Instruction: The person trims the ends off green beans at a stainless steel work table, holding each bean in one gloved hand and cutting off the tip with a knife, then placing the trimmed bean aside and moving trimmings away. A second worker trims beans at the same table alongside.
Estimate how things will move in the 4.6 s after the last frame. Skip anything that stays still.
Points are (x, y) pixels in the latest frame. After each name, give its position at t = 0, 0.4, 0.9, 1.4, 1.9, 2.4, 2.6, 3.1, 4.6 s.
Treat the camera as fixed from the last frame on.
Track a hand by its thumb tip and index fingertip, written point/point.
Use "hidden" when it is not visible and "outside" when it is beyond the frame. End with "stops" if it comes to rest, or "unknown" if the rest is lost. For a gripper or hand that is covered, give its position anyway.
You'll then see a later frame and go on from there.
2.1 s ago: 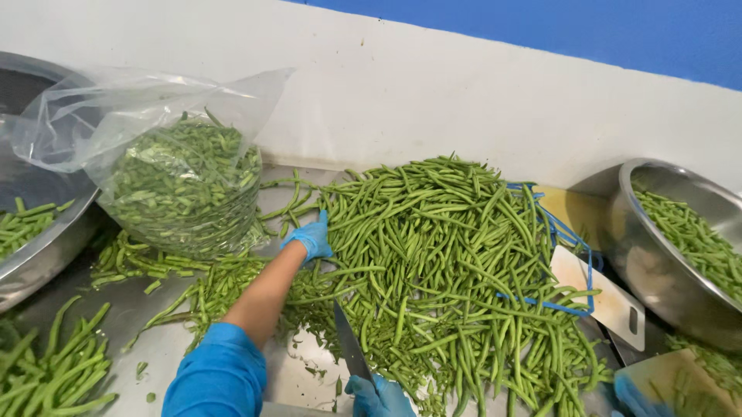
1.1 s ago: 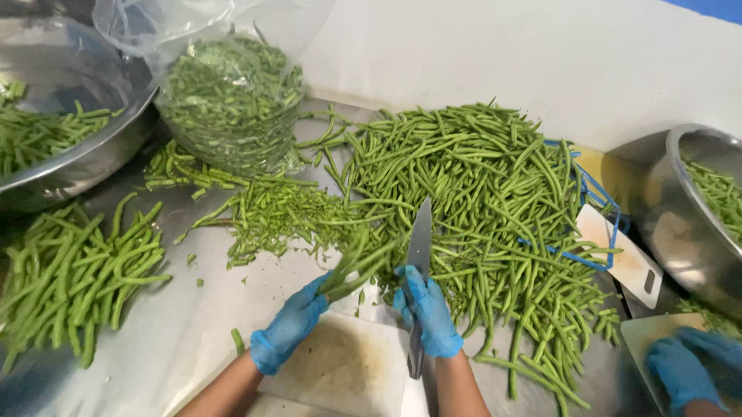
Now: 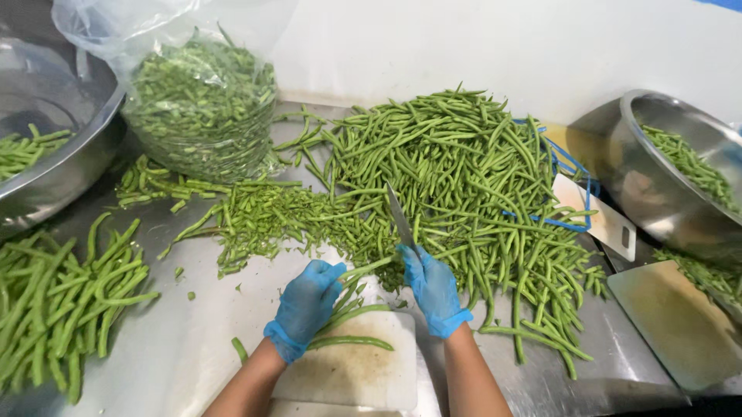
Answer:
large steel kitchen knife: (408, 241) (407, 243) (415, 245) (408, 252) (391, 271) (373, 286) (373, 277) (423, 242) (389, 254)
small bunch of green beans: (343, 295) (350, 292) (349, 288) (347, 293) (356, 291) (357, 308) (352, 303) (332, 292) (337, 299)
left hand: (339, 284)/(345, 267) (343, 288)/(348, 271) (342, 288)/(347, 269) (335, 286)/(346, 266) (350, 281)/(360, 259) (358, 295)/(371, 272) (355, 294)/(365, 266) (339, 283)/(344, 264) (343, 303)/(339, 299)
right hand: (407, 253)/(404, 247) (406, 256)/(404, 259) (410, 253)/(398, 263) (409, 253)/(396, 284) (396, 269)/(381, 299) (377, 287)/(366, 314) (378, 279)/(365, 307) (417, 245)/(404, 263) (391, 265)/(391, 254)

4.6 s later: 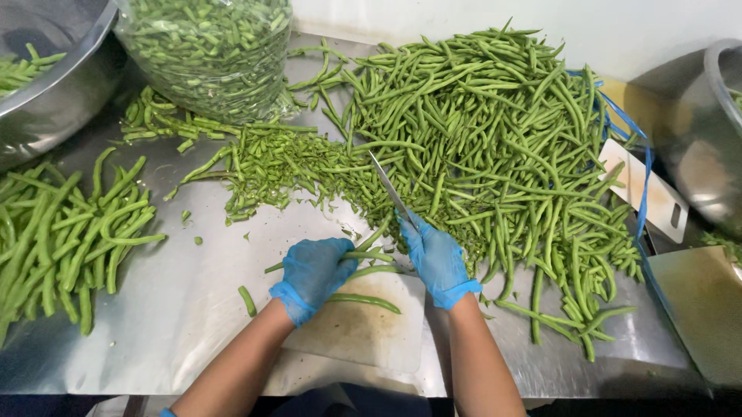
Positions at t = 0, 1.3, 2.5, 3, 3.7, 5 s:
large steel kitchen knife: (406, 214) (474, 201) (411, 218) (413, 220) (390, 232) (405, 221)
small bunch of green beans: (348, 256) (298, 218) (356, 251) (368, 257) (340, 245) (360, 253)
left hand: (353, 261)/(350, 257) (306, 222)/(310, 212) (359, 263)/(356, 258) (368, 263)/(375, 249) (350, 243)/(359, 236) (366, 264)/(370, 252)
right hand: (406, 227)/(408, 214) (453, 204)/(435, 220) (409, 226)/(396, 225) (410, 222)/(397, 249) (388, 241)/(378, 245) (404, 233)/(391, 238)

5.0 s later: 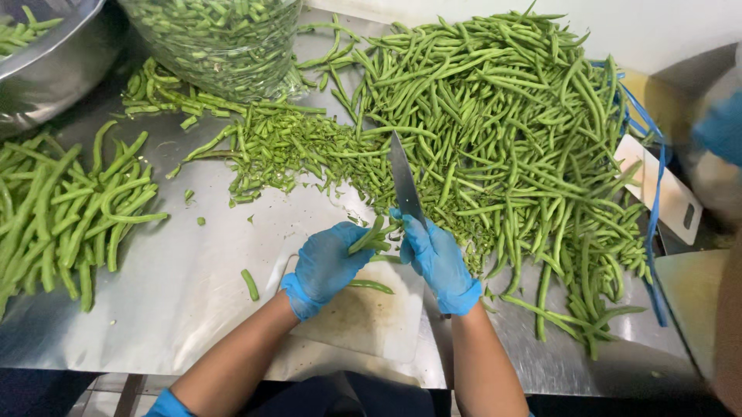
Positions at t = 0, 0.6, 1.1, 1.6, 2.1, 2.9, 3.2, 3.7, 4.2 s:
large steel kitchen knife: (412, 211) (421, 207) (403, 220) (430, 203) (415, 212) (407, 214) (392, 227) (448, 202) (448, 202)
small bunch of green beans: (364, 241) (325, 223) (343, 228) (363, 253) (360, 235) (330, 227) (338, 237) (360, 287) (362, 272)
left hand: (370, 252)/(375, 241) (339, 214)/(346, 206) (359, 228)/(364, 224) (358, 262)/(357, 258) (370, 248)/(367, 236) (353, 225)/(352, 215) (349, 223)/(356, 222) (347, 296)/(355, 282) (357, 282)/(357, 269)
right hand: (410, 223)/(397, 227) (415, 216)/(398, 210) (403, 222)/(386, 239) (426, 214)/(415, 207) (414, 220)/(399, 228) (406, 220)/(393, 225) (392, 234)/(381, 259) (442, 210)/(424, 202) (441, 208)/(429, 200)

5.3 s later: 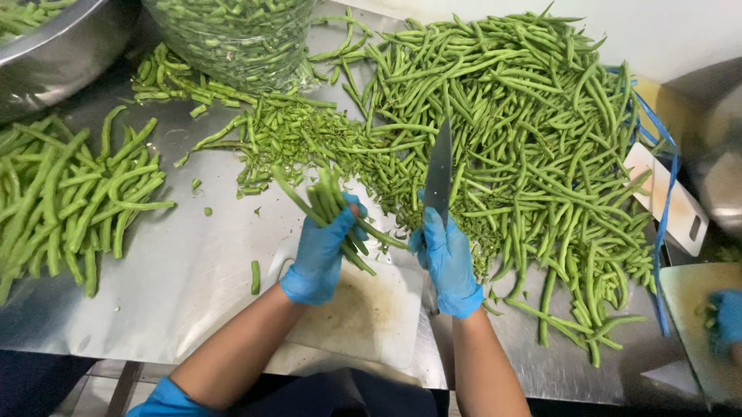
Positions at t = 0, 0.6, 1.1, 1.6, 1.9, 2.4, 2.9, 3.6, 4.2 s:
large steel kitchen knife: (436, 205) (414, 221) (447, 195) (439, 196) (427, 202) (366, 236) (425, 216) (477, 224) (459, 217)
small bunch of green beans: (336, 217) (333, 214) (221, 151) (95, 177) hidden hidden hidden hidden hidden
pile of green bean trimmings: (297, 140) (297, 140) (297, 140) (297, 140) (297, 140) (324, 132) (321, 142) stops
left hand: (357, 213)/(358, 207) (352, 207)/(354, 206) (220, 172)/(217, 171) (140, 187)/(65, 135) (270, 275)/(272, 226) (339, 182)/(324, 130) (411, 140)/(406, 102) (491, 136)/(478, 102) (445, 110)/(460, 82)
right hand: (429, 218)/(415, 206) (414, 228)/(406, 225) (439, 205)/(428, 214) (432, 206)/(434, 206) (421, 211)/(425, 201) (370, 232)/(352, 247) (446, 220)/(403, 225) (509, 220)/(468, 208) (487, 209)/(442, 198)

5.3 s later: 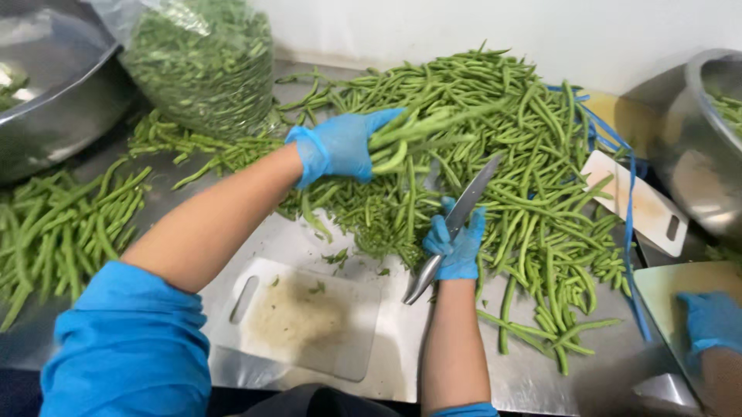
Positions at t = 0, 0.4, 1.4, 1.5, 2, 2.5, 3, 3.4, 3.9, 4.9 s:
large steel kitchen knife: (453, 226) (461, 225) (470, 202) (466, 194) (392, 229) (397, 232) (414, 226) (421, 233) (394, 244) (422, 226)
large handful of green beans: (406, 134) (323, 291) (290, 237) stops
few green beans: hidden hidden (379, 294) (394, 274) (355, 245) (329, 246) (323, 242) (331, 241) (333, 237) (350, 246)
left hand: (377, 174)/(403, 112) (303, 297)/(345, 264) (382, 296)/(387, 291) (379, 281)/(384, 268) (350, 254)/(355, 243) (326, 253)/(330, 236) (312, 251)/(309, 235) (320, 255)/(315, 240) (316, 231)/(329, 216) (336, 258)/(344, 243)
right hand: (488, 202)/(443, 191) (491, 198)/(446, 191) (470, 196)/(441, 201) (456, 199)/(430, 207) (386, 232)/(380, 232) (411, 224)/(385, 250) (414, 225)/(400, 223) (421, 226)/(397, 227) (386, 249)/(376, 273) (414, 232)/(408, 219)

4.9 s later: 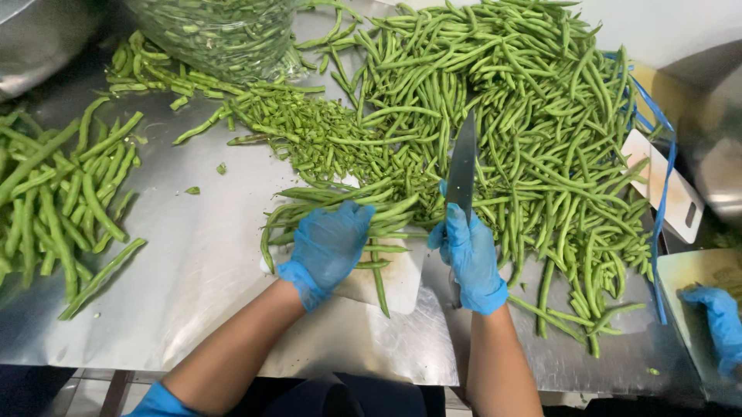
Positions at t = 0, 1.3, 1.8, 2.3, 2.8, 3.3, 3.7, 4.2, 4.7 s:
large steel kitchen knife: (459, 203) (458, 210) (408, 234) (475, 201) (445, 201) (433, 206) (446, 207) (458, 194) (453, 202)
few green beans: (373, 217) (350, 213) (352, 222) (365, 216) (370, 210) (396, 222) (401, 224) (392, 207) (411, 223)
left hand: (358, 230)/(367, 213) (344, 219)/(352, 204) (350, 220)/(358, 217) (365, 226)/(371, 202) (362, 212)/(361, 205) (380, 229)/(395, 211) (389, 230)/(403, 215) (385, 207)/(380, 208) (414, 234)/(408, 222)
right hand: (453, 210)/(441, 193) (465, 209)/(441, 194) (406, 238)/(385, 254) (466, 204)/(443, 207) (441, 205)/(427, 196) (431, 214)/(418, 208) (446, 205)/(424, 225) (452, 200)/(439, 193) (450, 203)/(432, 214)

